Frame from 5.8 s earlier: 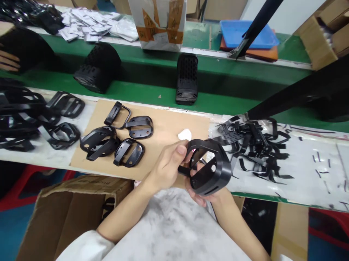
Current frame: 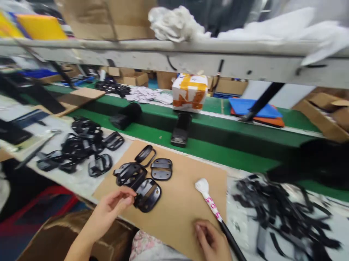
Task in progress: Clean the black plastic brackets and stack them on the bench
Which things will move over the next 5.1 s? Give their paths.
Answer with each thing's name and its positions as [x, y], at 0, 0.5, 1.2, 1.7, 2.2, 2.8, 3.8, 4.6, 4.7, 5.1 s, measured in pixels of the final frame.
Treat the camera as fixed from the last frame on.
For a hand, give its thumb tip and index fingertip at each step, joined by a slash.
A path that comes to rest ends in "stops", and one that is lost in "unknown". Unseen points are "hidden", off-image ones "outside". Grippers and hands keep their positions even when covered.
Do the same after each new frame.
black plastic bracket: [135, 178] [146, 186] [163, 182] [201, 190] [215, 203] [219, 206] [211, 207] [211, 213] [215, 220] [224, 233]
bent black strip: hidden hidden [245, 177] [236, 193] [233, 194] [232, 191] [209, 206] hidden hidden hidden
left hand: [131, 200]/[133, 196] [145, 192]/[145, 187] [163, 181]/[159, 172] [199, 177]/[199, 177] [203, 187]/[205, 179] [210, 186]/[211, 186] unknown
right hand: [196, 224]/[193, 229] [211, 234]/[204, 236] [242, 179]/[245, 180] [249, 214]/[253, 213] [232, 220]/[232, 220] [238, 229]/[226, 222] [222, 236]/[211, 227] [220, 243]/[208, 232] [229, 248]/[219, 241] outside/[236, 200]

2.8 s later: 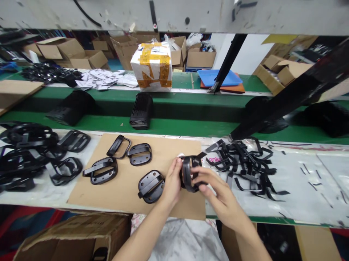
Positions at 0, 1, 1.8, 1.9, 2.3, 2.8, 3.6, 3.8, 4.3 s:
black plastic bracket: [190, 173] [183, 176] [184, 181] [187, 185] [193, 192] [198, 188] [202, 196] [204, 198] [206, 188]
bent black strip: [198, 157] [181, 176] hidden hidden hidden hidden hidden hidden hidden
right hand: [203, 185]/[194, 184] [194, 195]/[183, 191] [193, 200]/[182, 196] [199, 201]/[191, 199] [193, 216]/[202, 163] [193, 199]/[199, 165] [208, 218]/[196, 170] [208, 221]/[197, 170] [210, 206]/[201, 164]

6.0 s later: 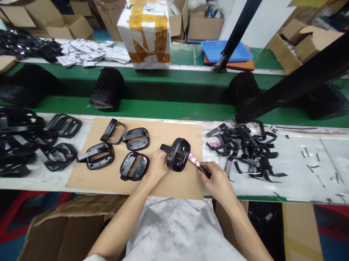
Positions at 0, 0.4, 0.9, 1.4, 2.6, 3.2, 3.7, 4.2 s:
hammer with white-wrapped head: [196, 163] [211, 169] [201, 171] [218, 171] [214, 153] [204, 144] [200, 135] [212, 152]
black plastic bracket: [177, 154] [184, 143] [185, 145] [186, 145] hidden [191, 159] [188, 152] [187, 149]
left hand: [173, 154]/[172, 160] [175, 142]/[172, 149] [175, 145]/[173, 149] [176, 145]/[175, 146] unknown
right hand: [202, 171]/[199, 166] [213, 176]/[209, 177] [205, 184]/[202, 174] [211, 187]/[214, 172] [198, 174]/[202, 161] [196, 159]/[201, 167] [193, 148]/[195, 154] [214, 167]/[211, 154]

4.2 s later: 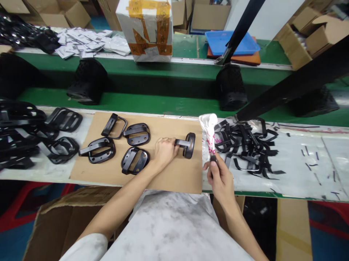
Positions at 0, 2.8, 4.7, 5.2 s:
hammer with white-wrapped head: [212, 149] [206, 157] stops
black plastic bracket: [187, 145] [181, 176] outside [37, 167]
left hand: [175, 145]/[174, 144] [188, 155]/[185, 158] outside [34, 170]/[40, 174]
right hand: [213, 163]/[210, 150] [199, 174]/[199, 157] unknown

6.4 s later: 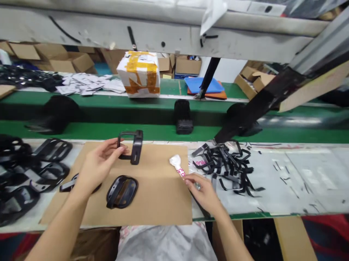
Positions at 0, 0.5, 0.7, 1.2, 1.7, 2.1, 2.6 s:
black plastic bracket: [131, 146] [165, 194] [165, 187] [166, 182] [168, 181] [168, 182] [175, 190]
bent black strip: hidden [201, 164] [199, 162] [169, 194] [165, 180] hidden hidden
left hand: [125, 149]/[124, 142] [159, 175]/[163, 179] [160, 174]/[165, 178] [163, 175]/[164, 178] [162, 171]/[166, 173] [159, 167]/[165, 179] [167, 176]/[169, 174]
right hand: [187, 178]/[182, 179] [203, 162]/[202, 164] [210, 163]/[209, 166] [185, 196]/[179, 195] [175, 198]/[168, 196] [177, 197]/[165, 195] [183, 186]/[185, 175]

